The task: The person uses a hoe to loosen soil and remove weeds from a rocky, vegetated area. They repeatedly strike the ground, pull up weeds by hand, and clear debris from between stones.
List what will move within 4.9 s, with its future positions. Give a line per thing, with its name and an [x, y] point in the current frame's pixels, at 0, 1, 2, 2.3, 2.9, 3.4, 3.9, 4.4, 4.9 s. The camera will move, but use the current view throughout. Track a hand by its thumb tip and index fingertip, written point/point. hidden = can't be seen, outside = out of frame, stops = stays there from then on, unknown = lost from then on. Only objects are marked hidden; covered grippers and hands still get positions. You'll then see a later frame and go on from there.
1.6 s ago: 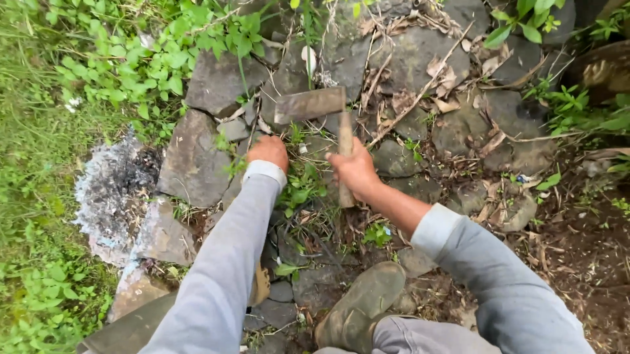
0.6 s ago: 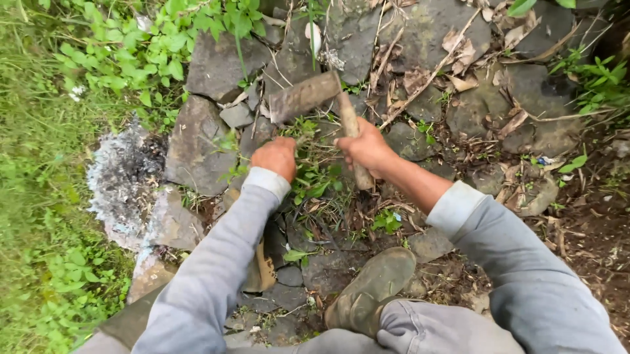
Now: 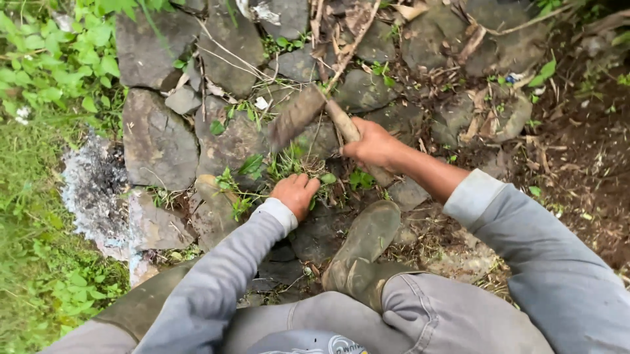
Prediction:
hand hoe with wooden handle: [309, 104] [407, 129] [408, 124] [415, 137] [413, 145] [406, 86] [356, 74] [337, 73] [311, 57]
bunch of pulled weeds and twigs: [290, 172] [300, 201] stops
left hand: [313, 189]/[312, 188] [359, 185]/[364, 183] [378, 203]/[355, 181] [354, 186]/[351, 181] [345, 207]/[336, 202] [324, 139]/[312, 123] [298, 134]/[290, 133] [286, 128]/[264, 103] [271, 147]/[265, 152]
right hand: [344, 147]/[347, 137] [430, 183]/[430, 171] [427, 184]/[429, 166] [434, 204]/[439, 191] [437, 202]/[438, 187] [415, 153]/[421, 142] [371, 136]/[377, 123] [358, 137]/[363, 126] [326, 127]/[335, 113]

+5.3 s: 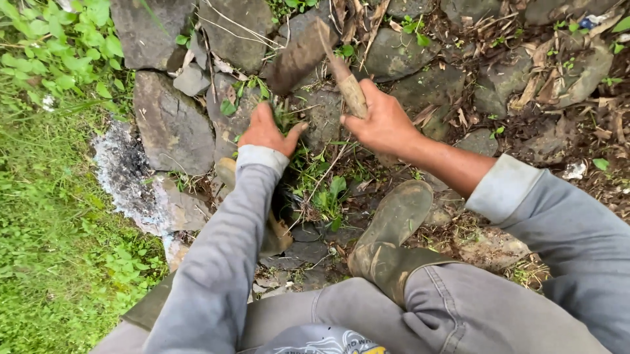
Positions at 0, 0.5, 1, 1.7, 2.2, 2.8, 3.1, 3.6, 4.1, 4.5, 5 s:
hand hoe with wooden handle: [312, 44] [307, 16] [296, 31] [333, 41] [330, 59] [327, 76] [327, 76] [319, 97] [322, 96] [325, 114] [313, 126]
bunch of pulled weeds and twigs: [317, 185] [317, 185] [317, 185] [317, 185] [317, 185] [317, 185] [317, 185] [331, 201] [340, 203] [340, 203] [331, 207]
left hand: [303, 129]/[273, 115] [271, 92]/[243, 85] [284, 132]/[279, 140] [299, 128]/[283, 131] [308, 173]/[300, 176] [299, 146]/[280, 129] [290, 155]/[287, 149] [325, 203]/[317, 193] [305, 171]/[294, 169] [302, 163]/[295, 173] [321, 211]/[314, 213]
right hand: [340, 125]/[354, 108] [333, 99]/[344, 81] [323, 105]/[333, 91] [356, 118]/[363, 105] [355, 137]/[364, 121] [358, 147]/[367, 132] [356, 151]/[366, 135] [363, 161]/[368, 145] [366, 159]/[368, 144] [368, 173]/[368, 159] [365, 182]/[367, 167]

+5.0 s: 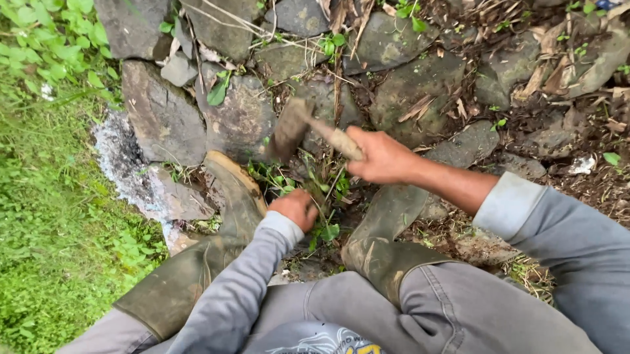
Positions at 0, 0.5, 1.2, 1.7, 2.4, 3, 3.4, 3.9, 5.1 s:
hand hoe with wooden handle: [297, 118] [336, 120] [427, 64] [420, 68] [425, 85] [432, 81] [429, 66] [428, 68] [491, 71]
bunch of pulled weeds and twigs: [317, 202] [323, 208] [362, 158] [341, 182] [338, 158] [316, 115] [264, 103] [290, 125] [381, 89]
left hand: [312, 203]/[305, 205] [332, 235]/[322, 185] [365, 172]/[394, 161] [307, 217]/[341, 202] [334, 190]/[360, 193] [321, 153]/[311, 153] [284, 117]/[253, 64] [306, 154]/[286, 119] [351, 85]/[335, 10]
right hand: [351, 177]/[354, 160] [399, 175]/[388, 155] [432, 151]/[441, 133] [431, 150]/[441, 134] [430, 161]/[440, 145] [433, 162]/[440, 145] [430, 152]/[441, 130] [428, 149]/[441, 136] [465, 157]/[480, 148]

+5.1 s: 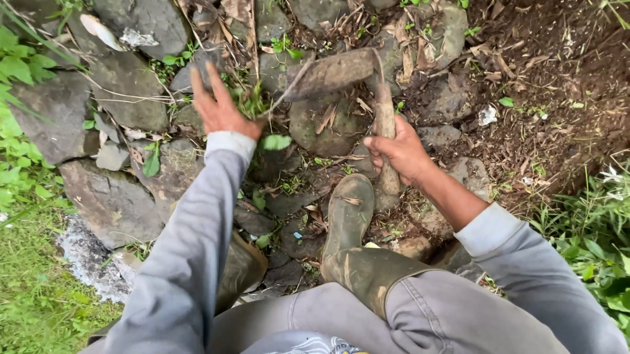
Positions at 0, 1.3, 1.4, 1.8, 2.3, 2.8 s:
hand hoe with wooden handle: [354, 67] [362, 18] [347, 29] [336, 44] [334, 43] [343, 74]
bunch of pulled weeds and twigs: [256, 108] [280, 63] [274, 69] [272, 185] [256, 107] [279, 116]
left hand: [261, 116]/[214, 62] [281, 52]/[287, 48] [271, 62]/[278, 56] [288, 187]/[303, 179] [256, 133]/[255, 93] [274, 124]/[266, 102]
right hand: [368, 140]/[378, 129] [351, 95]/[365, 75] [345, 104]/[360, 82] [341, 114]/[352, 104] [336, 117]/[344, 103] [346, 142]/[353, 121]

